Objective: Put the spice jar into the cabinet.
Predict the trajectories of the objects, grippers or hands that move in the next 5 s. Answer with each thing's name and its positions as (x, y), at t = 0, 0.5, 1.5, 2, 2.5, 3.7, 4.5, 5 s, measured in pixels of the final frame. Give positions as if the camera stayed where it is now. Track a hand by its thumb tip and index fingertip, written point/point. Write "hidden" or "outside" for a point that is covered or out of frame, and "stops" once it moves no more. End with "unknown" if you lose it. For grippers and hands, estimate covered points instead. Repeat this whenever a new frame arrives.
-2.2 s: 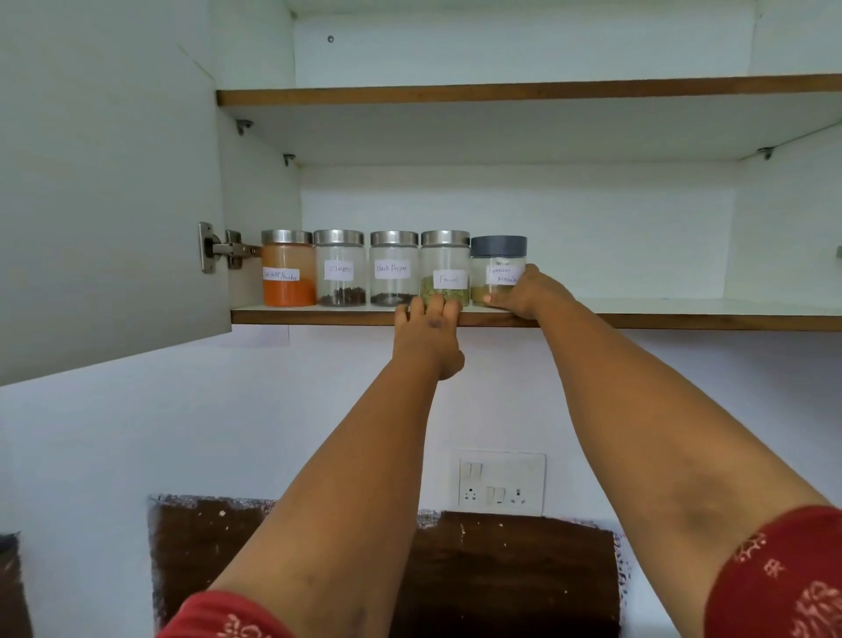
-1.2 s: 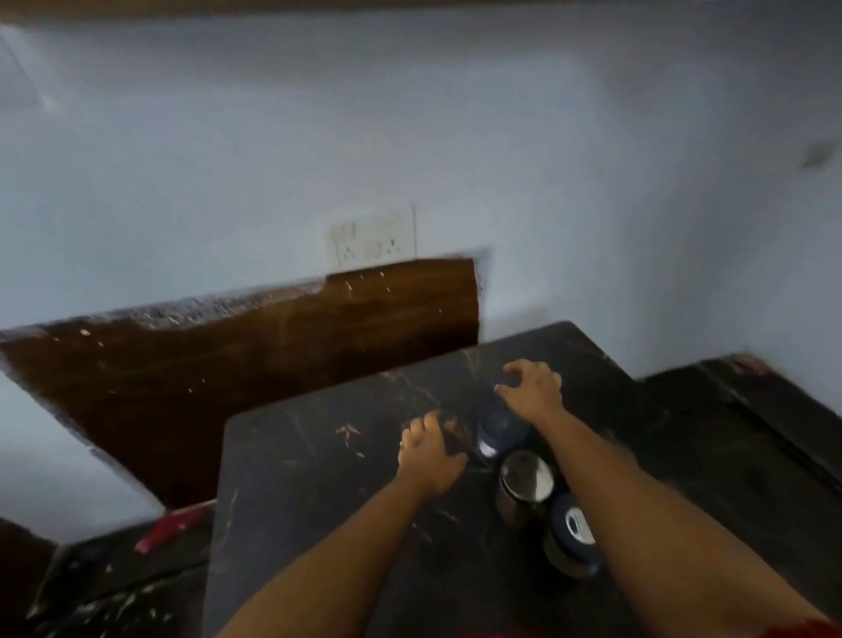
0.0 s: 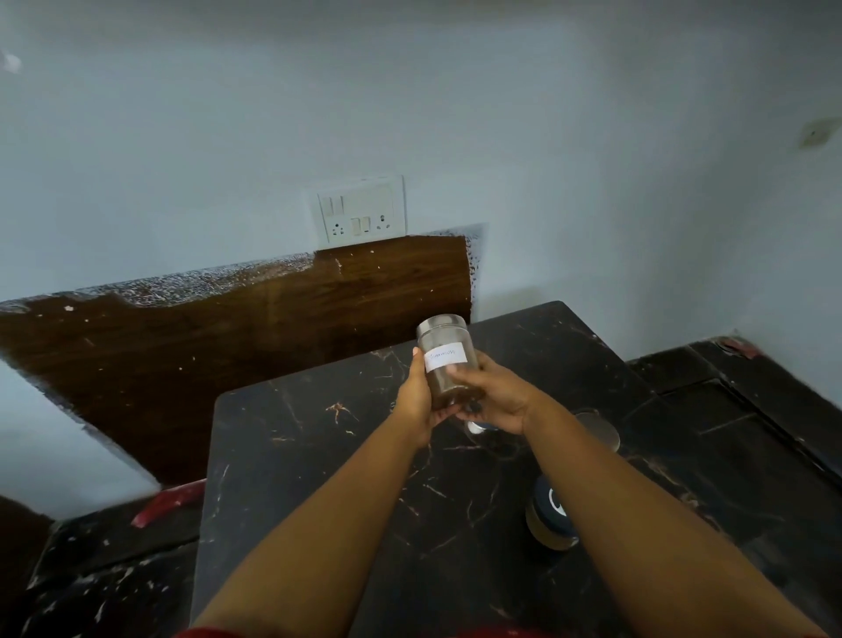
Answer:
steel-lid jar of cinnamon: (449, 360) (436, 336) outside outside outside hidden hidden outside
grey-lid jar of coriander powder: (551, 516) (551, 516) (551, 516) (551, 516) (551, 516) (551, 516) (557, 519) (480, 463)
left hand: (420, 350)/(445, 361) (411, 324)/(429, 337) outside outside outside (527, 420)/(483, 368) (536, 542)/(497, 495) (443, 456)/(463, 453)
right hand: (447, 366)/(447, 356) (414, 363)/(433, 333) outside outside outside (546, 372)/(573, 344) (538, 517)/(582, 457) (559, 407)/(511, 425)

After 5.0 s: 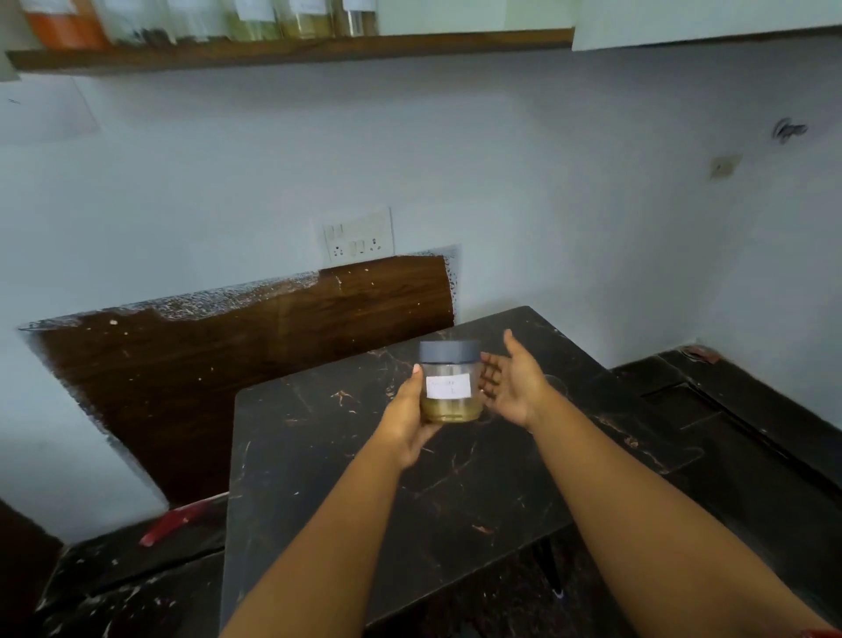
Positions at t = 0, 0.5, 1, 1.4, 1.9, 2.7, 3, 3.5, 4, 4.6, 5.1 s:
grey-lid jar of coriander powder: (450, 381) (444, 359) (422, 334) (421, 259) (448, 67) outside stops
steel-lid jar of cinnamon: (547, 395) (547, 395) (547, 395) hidden hidden hidden hidden hidden hidden (529, 376) (529, 390)
left hand: (422, 370)/(438, 376) (417, 360)/(426, 363) (401, 357)/(408, 353) (400, 287)/(403, 275) (418, 98)/(422, 90) (374, 31)/(358, 28) (367, 27)/(351, 32) (366, 34)/(351, 29) (428, 247)/(429, 249) (480, 391)/(484, 385) (484, 365)/(486, 362)
right hand: (499, 331)/(471, 355) (472, 353)/(446, 361) (403, 369)/(443, 326) (406, 283)/(449, 251) (427, 100)/(466, 66) (392, 21)/(424, 9) (390, 26)/(426, 15) (394, 52)/(426, 13) (441, 266)/(457, 246) (521, 387)/(533, 376) (521, 399)/(543, 367)

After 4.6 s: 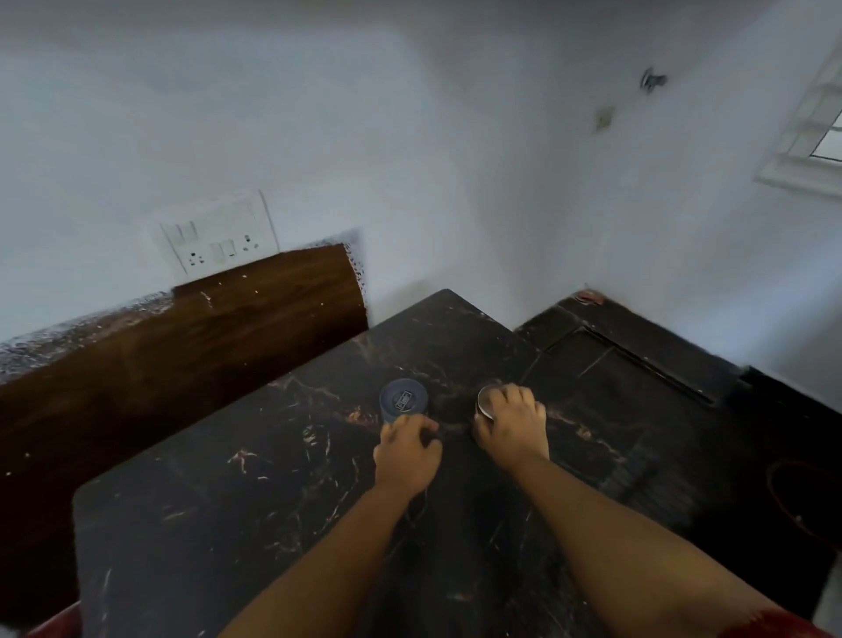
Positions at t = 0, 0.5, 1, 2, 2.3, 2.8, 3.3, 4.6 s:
steel-lid jar of cinnamon: (491, 410) (488, 421) (446, 412) (396, 371) (395, 337) (356, 149) outside outside
left hand: (433, 439)/(435, 427) (431, 403)/(433, 395) (437, 392)/(427, 388) (380, 396)/(372, 374) (373, 367)/(372, 356) (324, 182)/(324, 159) outside outside
right hand: (477, 416)/(487, 398) (477, 425)/(492, 379) (442, 367)/(460, 381) (398, 407)/(402, 370) (373, 368)/(412, 344) (332, 192)/(371, 154) outside (332, 108)/(383, 61)

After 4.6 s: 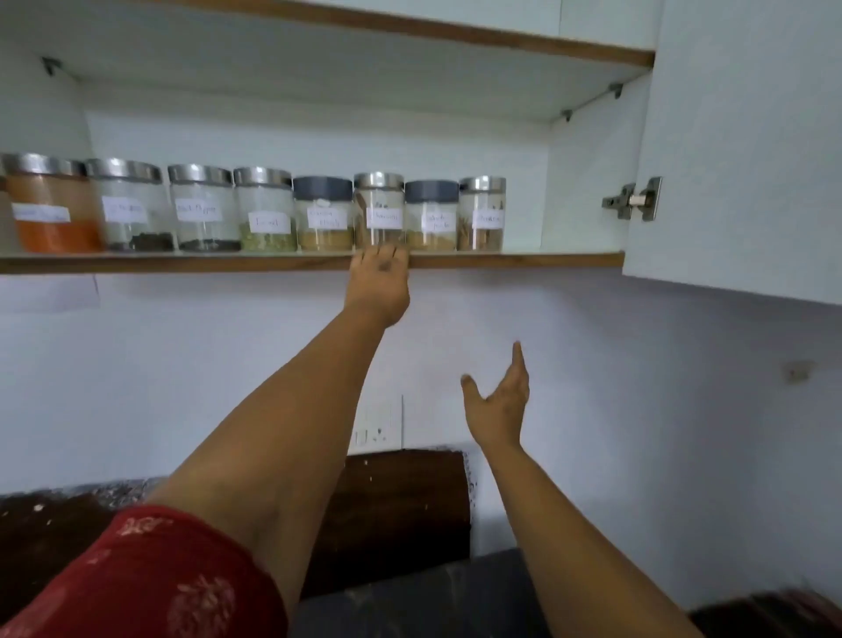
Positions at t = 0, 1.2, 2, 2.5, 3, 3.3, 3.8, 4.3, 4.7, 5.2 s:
grey-lid jar of black pepper: hidden (431, 629) (418, 561) (417, 560) (426, 515) (490, 332) (551, 216) (534, 219) stops
left hand: (399, 270)/(403, 258) (404, 612)/(404, 624) (395, 542)/(410, 552) (385, 547)/(392, 562) (390, 538)/(406, 524) (449, 351)/(464, 339) (450, 279)/(424, 245) (445, 292)/(424, 247) (443, 297)/(423, 247) (449, 297)/(426, 246)
right hand: (467, 375)/(518, 344) (461, 561)/(460, 599) (444, 544)/(428, 544) (450, 545)/(433, 539) (400, 543)/(446, 510) (459, 359)/(515, 320) (524, 239)/(568, 221) (515, 238)/(559, 235) (518, 239)/(559, 234) (526, 244)/(566, 238)

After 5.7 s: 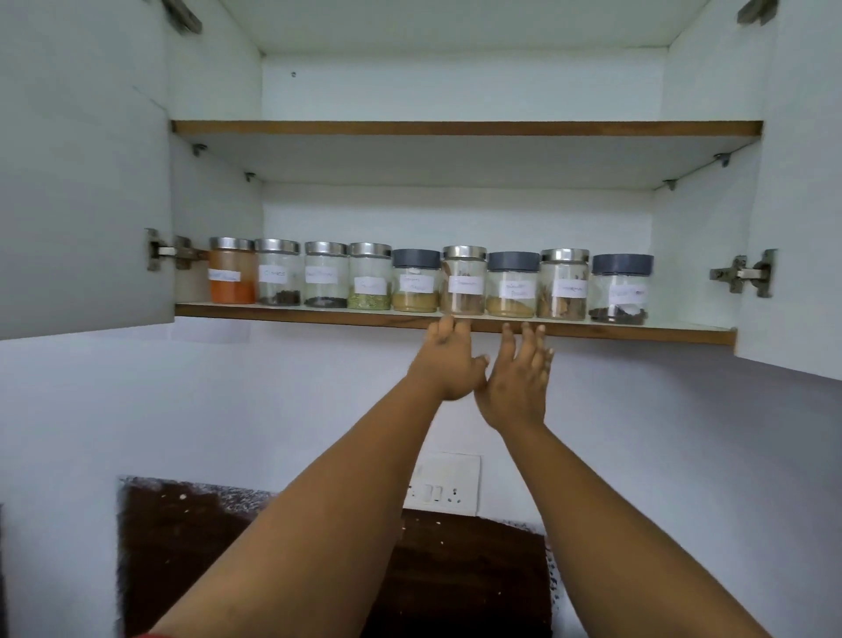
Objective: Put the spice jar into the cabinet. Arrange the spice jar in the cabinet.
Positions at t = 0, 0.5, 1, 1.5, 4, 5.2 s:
steel-lid jar of orange chilli powder: (232, 271) (232, 271) (232, 271) (230, 270) (263, 274) (263, 274)
steel-lid jar of cloves: (278, 272) (278, 272) (278, 272) (283, 273) (288, 273) (296, 274)
left hand: (486, 352)/(466, 320) (293, 344)/(267, 326) (217, 291)/(202, 290) (238, 294)/(244, 287) (246, 303)/(241, 314) (327, 297)/(298, 290)
right hand: (481, 362)/(510, 330) (332, 358)/(350, 314) (233, 300)/(260, 274) (258, 300)/(261, 286) (260, 299)/(265, 298) (345, 293)/(375, 288)

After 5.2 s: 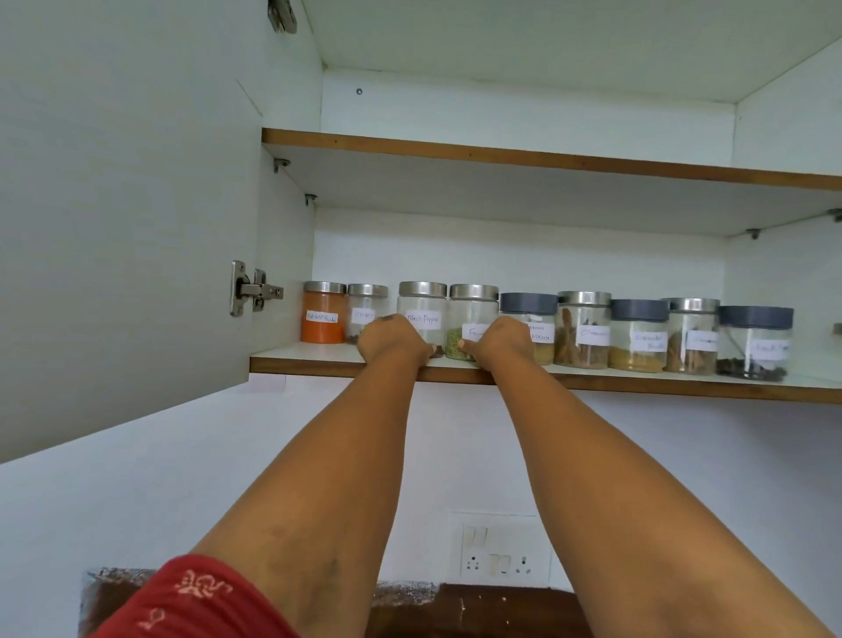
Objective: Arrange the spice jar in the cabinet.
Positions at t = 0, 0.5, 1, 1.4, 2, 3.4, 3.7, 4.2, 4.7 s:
steel-lid jar of black pepper: (422, 318) (418, 317) (409, 315) stops
steel-lid jar of green fennel: (472, 321) (461, 317) (450, 319) stops
left hand: (439, 348)/(396, 337) (418, 349)/(395, 341) (429, 351)/(414, 335) (437, 351)/(415, 342) (437, 350)/(417, 338) (438, 346)/(414, 325) (436, 349)/(414, 335) (430, 344)/(419, 328) (432, 350)/(421, 351)
right hand: (460, 342)/(489, 337) (455, 332)/(463, 334) (449, 344)/(467, 332) (449, 350)/(467, 338) (451, 351)/(461, 343) (448, 349)/(462, 334) (451, 345)/(462, 334) (452, 346)/(461, 331) (453, 339)/(457, 355)

